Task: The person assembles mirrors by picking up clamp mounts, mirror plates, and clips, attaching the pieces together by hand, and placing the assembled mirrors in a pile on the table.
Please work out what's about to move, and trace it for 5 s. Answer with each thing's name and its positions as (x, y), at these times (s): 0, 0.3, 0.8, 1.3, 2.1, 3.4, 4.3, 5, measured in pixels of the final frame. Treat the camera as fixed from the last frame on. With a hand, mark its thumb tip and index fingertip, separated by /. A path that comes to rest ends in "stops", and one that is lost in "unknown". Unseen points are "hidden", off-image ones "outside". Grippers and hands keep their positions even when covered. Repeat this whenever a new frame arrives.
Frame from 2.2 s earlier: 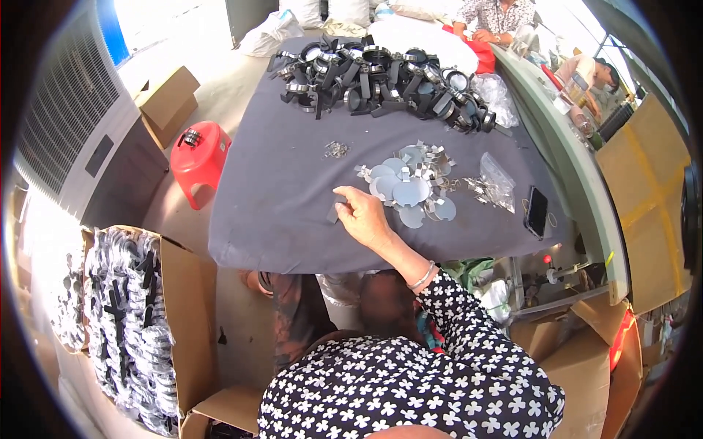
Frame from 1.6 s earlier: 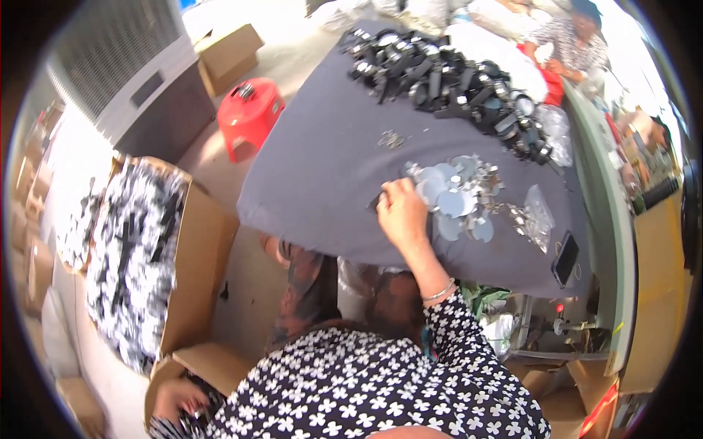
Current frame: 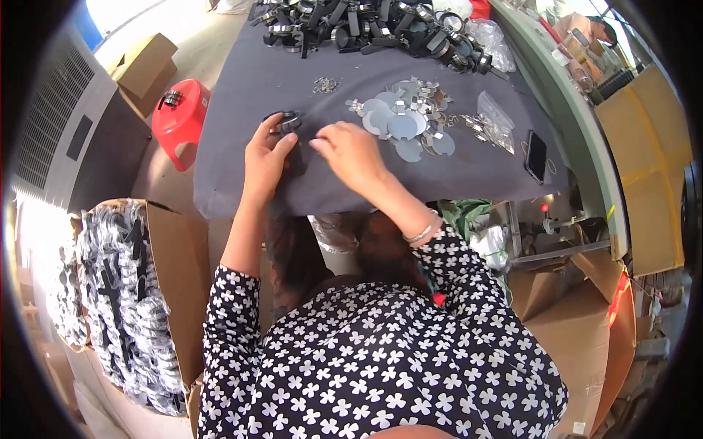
round mirror plate with tab: hidden hidden (417, 117) (359, 152) (281, 104) (280, 119) stops
left hand: (292, 130)/(283, 113) (294, 136)/(278, 113) (297, 140)/(284, 117) (295, 137)/(283, 115) (295, 140)/(263, 110) (299, 143)/(282, 116) (286, 137)/(285, 128) (283, 136)/(284, 129)
right hand: (321, 140)/(327, 139) (398, 109)/(404, 105) (410, 98)/(409, 93) (350, 170)/(353, 162) (296, 110)/(295, 103) (298, 123)/(296, 118) (292, 129)/(292, 126) (320, 92)/(321, 92)

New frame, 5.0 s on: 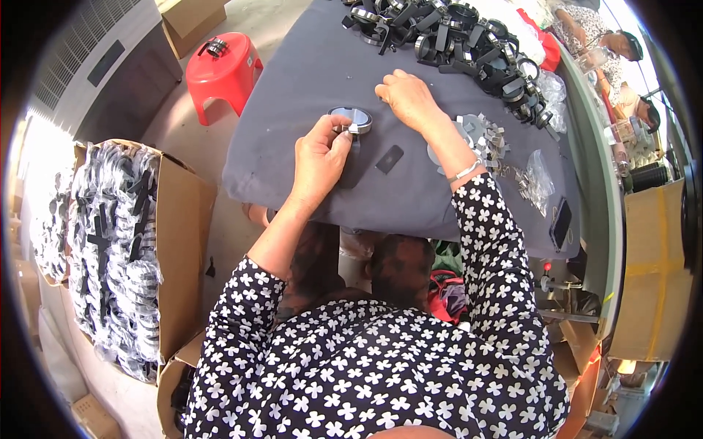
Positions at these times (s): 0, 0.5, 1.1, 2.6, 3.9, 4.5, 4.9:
small metal spring clip: hidden (378, 122) (343, 132) (341, 130) (339, 125) (334, 125) (342, 124)
right hand: (388, 97)/(388, 98) (381, 117)/(382, 116) (357, 136)/(357, 135) (352, 132)/(363, 132) (507, 158)/(506, 155) (433, 118)/(434, 118) (432, 126)/(433, 119)

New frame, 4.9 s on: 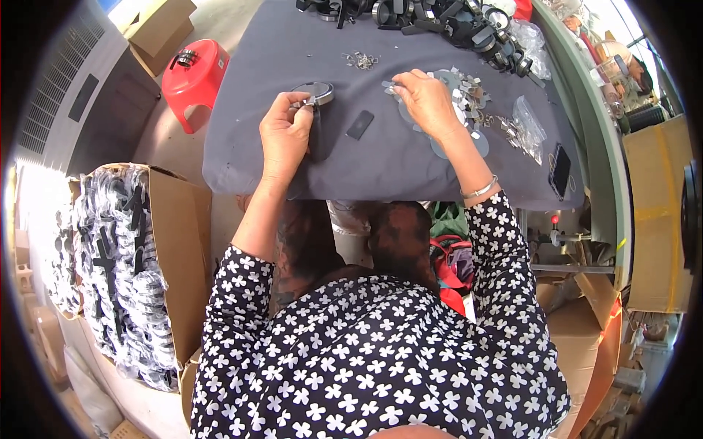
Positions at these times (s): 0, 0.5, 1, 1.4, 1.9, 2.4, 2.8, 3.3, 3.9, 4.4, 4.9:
thin metal pin: hidden hidden hidden hidden hidden hidden (365, 95) (325, 101) (324, 100) (320, 102) hidden
right hand: (398, 89)/(398, 82) (482, 75)/(480, 74) (502, 118)/(500, 115) (496, 117)/(496, 116) (489, 115)/(489, 113) (493, 106)/(495, 103) (372, 91)/(371, 89) (330, 99)/(329, 102) (331, 103)/(327, 98) (328, 101)/(324, 100) (318, 98)/(321, 85)

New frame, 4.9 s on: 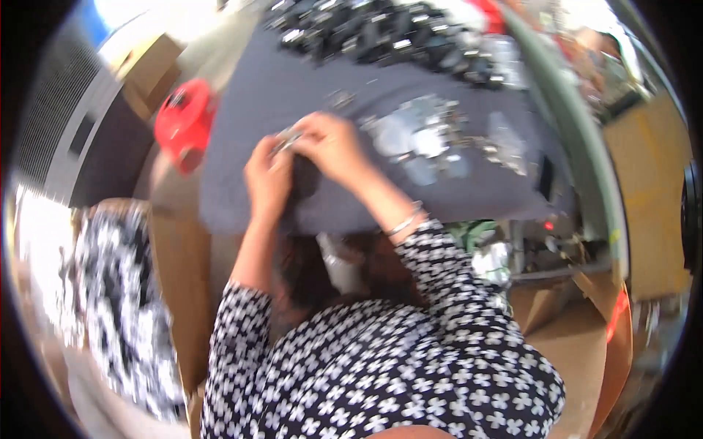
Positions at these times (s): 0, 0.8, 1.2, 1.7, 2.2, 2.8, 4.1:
black clamp mount with metal ring: (289, 140) (301, 132) (311, 146) (294, 143) (272, 175) (290, 161) hidden
round mirror plate with tab: (288, 135) (301, 127) (311, 139) hidden hidden (290, 157) hidden
flat black rectangular piece: (335, 162) (335, 162) (341, 167) (301, 147) (291, 165) (352, 168) (362, 176)
left hand: (280, 149)/(282, 141) (285, 142)/(283, 137) (291, 152)/(290, 153) (287, 148)/(285, 153) (280, 178)/(275, 173) (279, 164)/(278, 160) (299, 167)/(296, 157)
right hand: (294, 140)/(296, 128) (343, 151)/(340, 142) (351, 165)/(341, 155) (302, 150)/(300, 141) (285, 173)/(286, 161) (347, 171)/(355, 167) (393, 52)/(405, 37)

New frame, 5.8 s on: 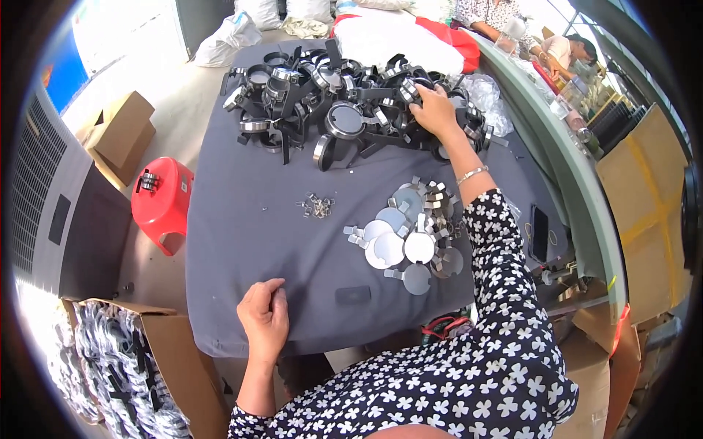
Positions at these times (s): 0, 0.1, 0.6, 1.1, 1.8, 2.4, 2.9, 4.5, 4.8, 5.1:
black clamp mount with mirror: (414, 91) (409, 94) (395, 82) hidden hidden hidden hidden hidden hidden hidden
left hand: (278, 294)/(280, 287) (277, 292)/(279, 285) (276, 278)/(278, 270) outside outside outside outside outside outside outside
right hand: (414, 105)/(416, 87) (414, 112)/(415, 93) (390, 97)/(395, 89) (330, 281)/(332, 265) (344, 264)/(354, 259) (331, 286)/(325, 266) (327, 276)/(282, 278) (329, 274)/(287, 275) stops

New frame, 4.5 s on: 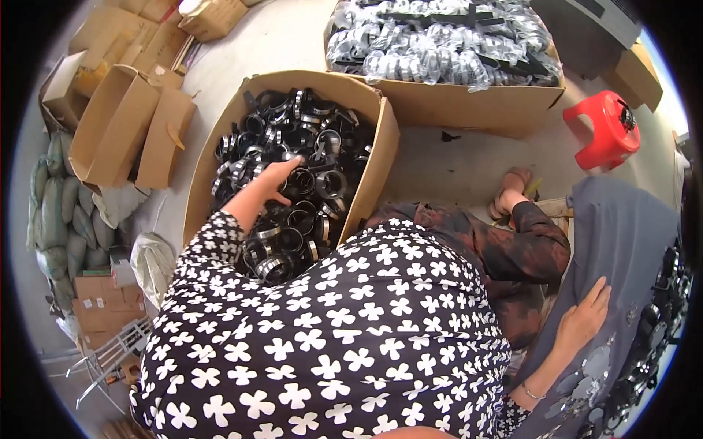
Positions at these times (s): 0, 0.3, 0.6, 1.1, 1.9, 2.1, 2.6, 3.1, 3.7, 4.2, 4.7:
black clamp mount with metal ring: hidden hidden hidden (325, 167) (311, 163) (352, 145) (355, 146) (355, 146) hidden hidden hidden
black clamp mount with metal ring: hidden hidden hidden hidden hidden hidden hidden (298, 242) (330, 144) (335, 180) (340, 153)
left hand: (299, 158)/(294, 169) (210, 225)/(205, 222) (252, 236)/(248, 233) (323, 175)/(316, 171) (316, 176)/(297, 144) (351, 143)/(348, 127) (228, 215)/(226, 213) (298, 218)/(302, 220) (335, 161)/(323, 146) (321, 185)/(344, 158) (333, 109)/(337, 105)

